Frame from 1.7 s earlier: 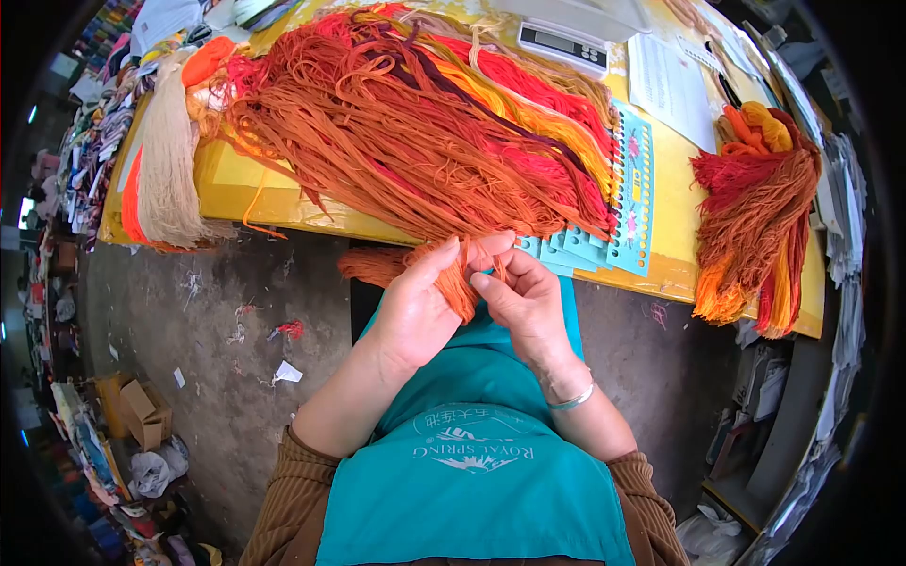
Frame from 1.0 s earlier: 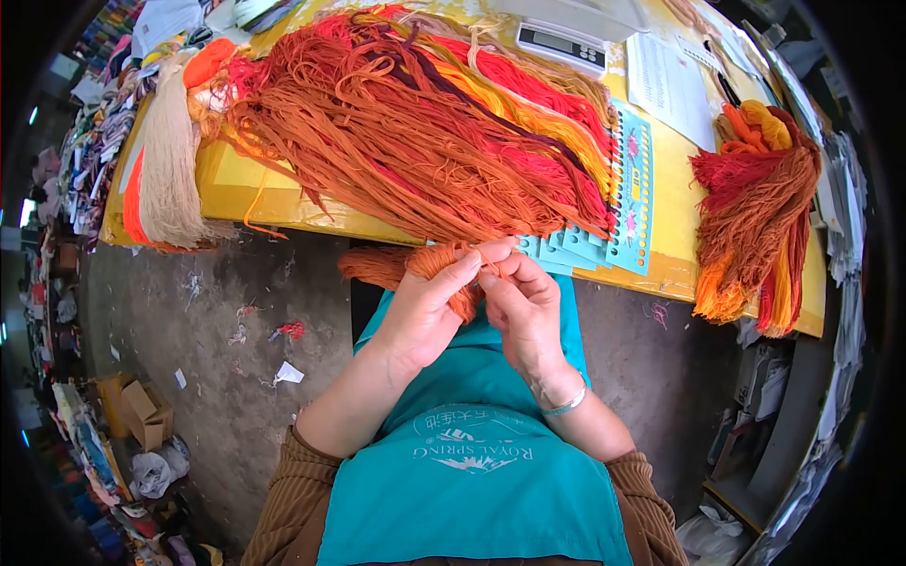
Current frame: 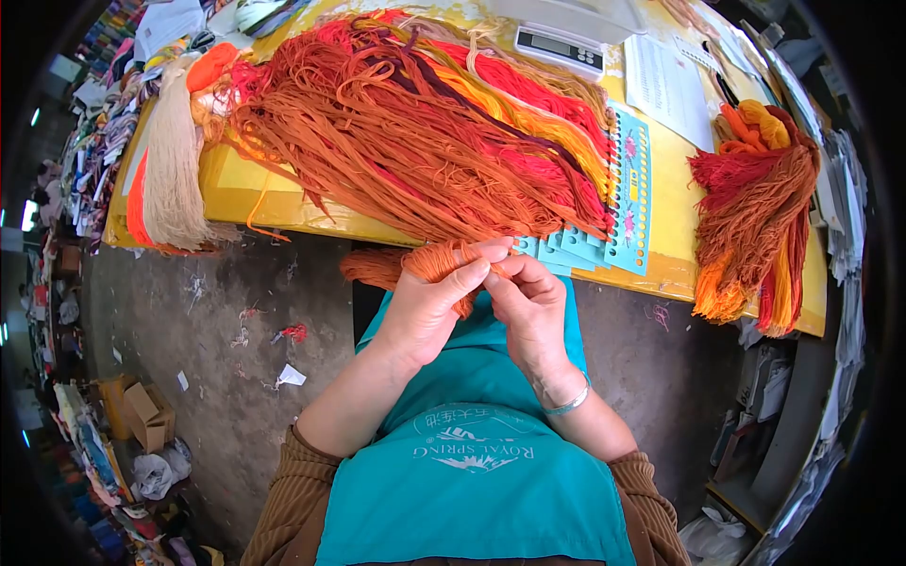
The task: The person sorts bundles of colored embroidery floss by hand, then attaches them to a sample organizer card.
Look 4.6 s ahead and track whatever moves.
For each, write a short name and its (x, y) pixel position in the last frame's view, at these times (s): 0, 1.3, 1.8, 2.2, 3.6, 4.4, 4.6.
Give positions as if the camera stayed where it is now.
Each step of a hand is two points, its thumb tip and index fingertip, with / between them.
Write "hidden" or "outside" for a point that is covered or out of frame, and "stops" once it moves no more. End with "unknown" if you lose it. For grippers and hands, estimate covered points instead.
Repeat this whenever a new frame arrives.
rust-orange floss skein: (432, 262) (306, 272) (247, 317) (285, 265) (444, 253) (455, 271) (462, 268)
thin bunch of rust-orange floss strands: hidden (539, 299) (696, 385) (692, 340) (746, 340) (698, 256) (597, 279)
left hand: (477, 263)/(499, 247) (215, 235)/(219, 243) (118, 284)/(123, 291) (311, 258)/(321, 271) (471, 234)/(507, 236) (544, 293)/(574, 274) (571, 282)/(593, 257)
right hand: (490, 277)/(491, 274) (685, 294)/(669, 310) (784, 357)/(781, 352) (635, 303)/(640, 286) unknown

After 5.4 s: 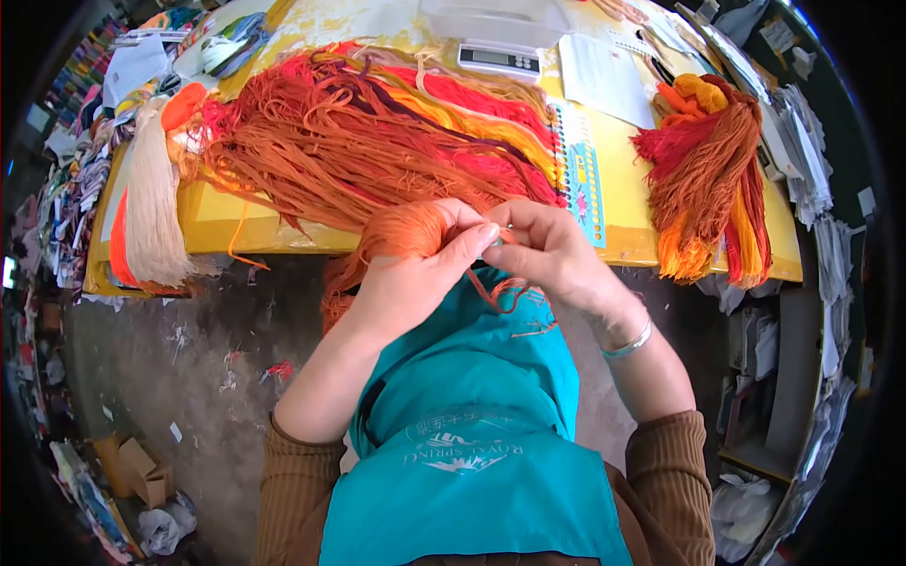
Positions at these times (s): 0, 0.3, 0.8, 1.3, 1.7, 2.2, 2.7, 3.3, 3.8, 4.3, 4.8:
rust-orange floss skein: (399, 232) (405, 234) (412, 256) (440, 280) (442, 286) (386, 256) (430, 280) (444, 256) (445, 242) (447, 228) (447, 235)
thin bunch of rust-orange floss strands: (498, 283) (573, 171) (656, 173) (560, 267) (545, 290) (676, 276) (512, 280) (514, 252) (521, 210) (521, 217) (506, 230)
left hand: (488, 232)/(485, 240) (474, 246)/(475, 251) (468, 272)/(476, 271) (537, 303)/(551, 259) (529, 306)/(542, 323) (426, 253)/(454, 234) (508, 288)/(509, 279) (504, 252)/(501, 261) (496, 232)/(502, 239) (498, 229)/(493, 235) (496, 230)/(502, 233)
right hand: (490, 251)/(479, 237) (697, 126)/(668, 143) unknown

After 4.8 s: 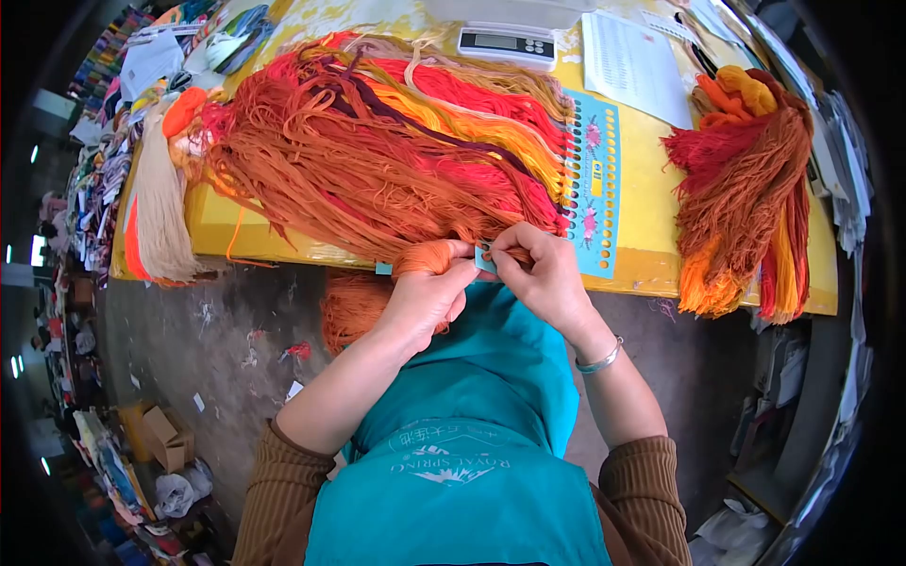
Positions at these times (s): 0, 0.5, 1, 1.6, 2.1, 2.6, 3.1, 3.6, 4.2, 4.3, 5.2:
rust-orange floss skein: (418, 260) (406, 249) (400, 263) (410, 256) (390, 246) (414, 234) (436, 223) (421, 222) (268, 228) (262, 239) (356, 285)
thin bunch of rust-orange floss strands: (488, 255) (474, 252) (475, 254) (476, 252) (461, 257) (487, 242) (502, 243) (503, 244) (336, 206) (344, 212) hidden
left hand: (473, 257)/(484, 259) (456, 253)/(461, 263) (453, 264)/(462, 260) (477, 256)/(477, 250) (444, 245)/(444, 261) (466, 232)/(470, 264) (476, 248)/(474, 254) (458, 232)/(458, 248) (204, 130)/(218, 125) (218, 144)/(239, 137) (368, 269)/(422, 257)
right hand: (502, 257)/(502, 253) (493, 262)/(494, 252) (490, 260)/(492, 253) (498, 252)/(498, 248) (488, 258)/(492, 249) (482, 230)/(492, 236) (486, 226)/(486, 226) (488, 221)/(489, 235) (487, 256)/(488, 245) (487, 255)/(486, 245) (419, 290)/(414, 290)

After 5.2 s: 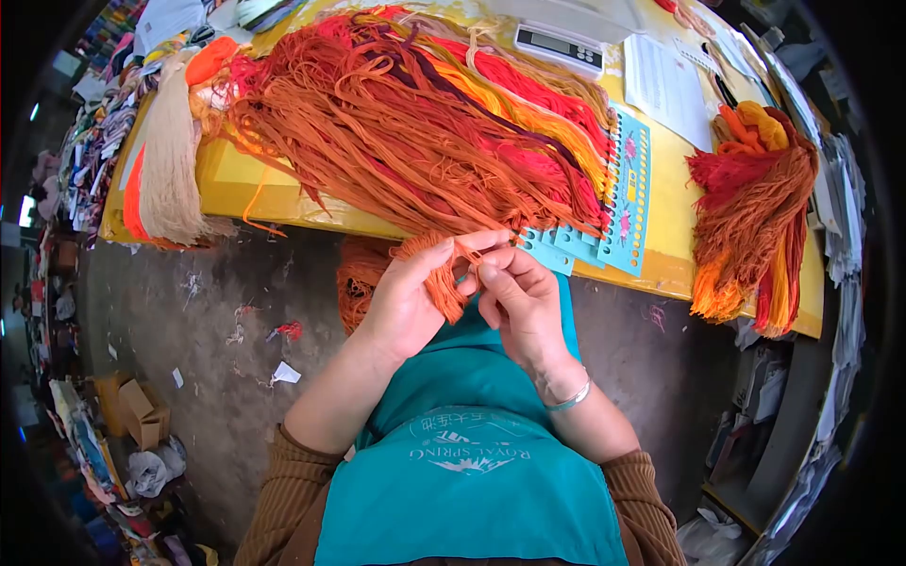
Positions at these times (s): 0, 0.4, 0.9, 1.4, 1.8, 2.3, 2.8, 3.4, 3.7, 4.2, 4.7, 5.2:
rust-orange floss skein: (422, 255) (415, 257) (415, 258) (414, 258) (415, 257) (428, 264) (430, 265) (404, 265) (301, 271) (268, 316) (318, 291) (468, 294)
thin bunch of rust-orange floss strands: hidden hidden hidden hidden hidden hidden hidden (482, 302) (530, 302) (688, 377) (648, 307) (597, 319)
left hand: (441, 238)/(492, 234) (469, 274)/(472, 237) (468, 272)/(467, 231) (465, 274)/(465, 231) (468, 276)/(467, 231) (450, 259)/(488, 258) (458, 256)/(496, 252) (434, 267)/(458, 283) (224, 225)/(217, 256) (100, 279)/(101, 290) (361, 268)/(406, 223) (564, 324)/(567, 332)
right hand: (488, 265)/(481, 266) (490, 272)/(484, 272) (495, 269)/(487, 269) (488, 280)/(489, 275) (492, 280)/(491, 276) (474, 280)/(475, 284) (476, 282)/(479, 279) (489, 325)/(489, 331) (686, 305)/(676, 312) (799, 375)/(794, 374) (666, 313)/(646, 330) (617, 323)/(607, 345)

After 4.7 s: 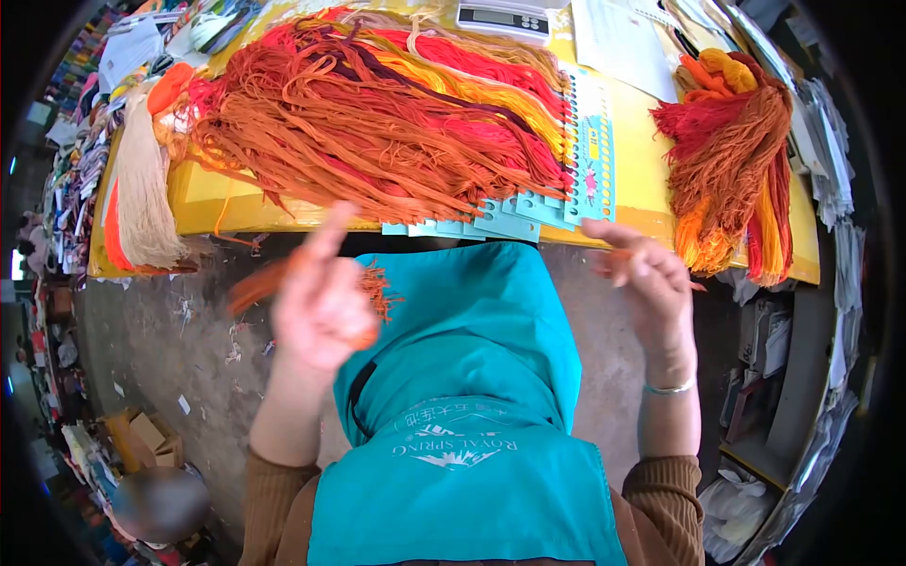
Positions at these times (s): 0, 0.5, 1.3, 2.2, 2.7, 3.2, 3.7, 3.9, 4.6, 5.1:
rust-orange floss skein: (269, 283) (423, 271) (442, 255) (463, 194) (448, 220) (460, 216) (460, 218) (460, 218) (409, 202) (423, 195)
thin bunch of rust-orange floss strands: (616, 259) (560, 278) (541, 271) (532, 189) (522, 216) (520, 212) (521, 211) (520, 212) (484, 214) (492, 216)
left hand: (307, 256)/(346, 206) (527, 288)/(534, 297) (522, 265)/(512, 269) (528, 196)/(520, 209) (510, 224)/(509, 225) (516, 223)/(521, 224) (513, 226)/(523, 226) (514, 226)/(522, 227) (460, 205)/(463, 213) (475, 193)/(477, 209)
right hand: (636, 262)/(619, 284) (580, 278)/(575, 304) (522, 285)/(529, 257) (543, 190)/(542, 190) (538, 220)/(537, 218) (536, 221)/(536, 221) (536, 221)/(539, 222) (537, 220)/(539, 219) (524, 226)/(527, 219) (520, 222)/(526, 216)

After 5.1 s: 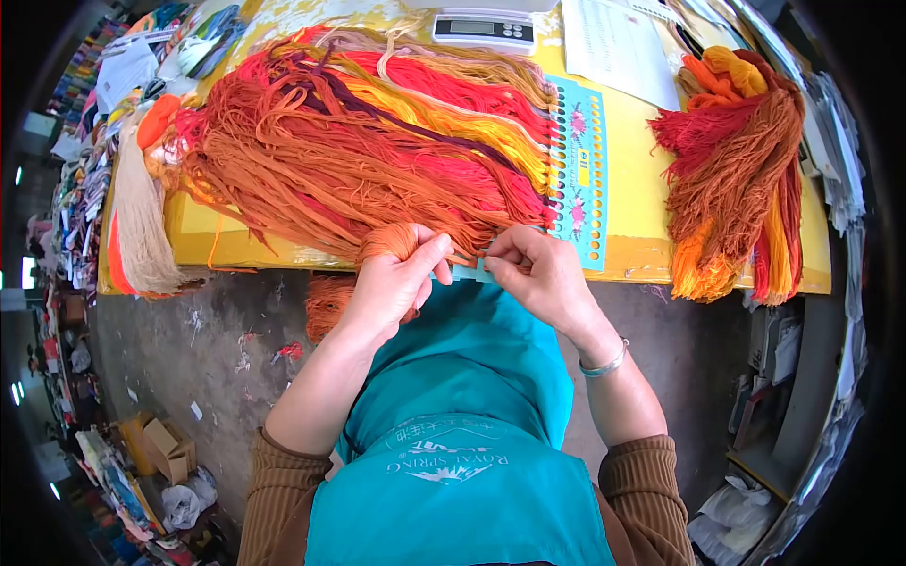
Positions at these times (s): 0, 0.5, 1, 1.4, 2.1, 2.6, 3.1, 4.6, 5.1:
rust-orange floss skein: (388, 243) (420, 244) (400, 310) (261, 256) (101, 275) (190, 317) (340, 325) (374, 299) (374, 301)
thin bunch of rust-orange floss strands: (462, 260) (491, 248) (473, 251) (347, 207) hidden hidden hidden hidden hidden
left hand: (442, 239)/(445, 255) (479, 245)/(490, 264) (437, 225)/(422, 247) (183, 150)/(187, 156) unknown
right hand: (493, 265)/(501, 257) (493, 237)/(501, 244) (494, 238)/(501, 238) (512, 255)/(501, 239) (502, 260)/(487, 246) (502, 255)/(490, 249) (385, 329)/(385, 321) (421, 319)/(424, 317) (424, 322)/(426, 317)

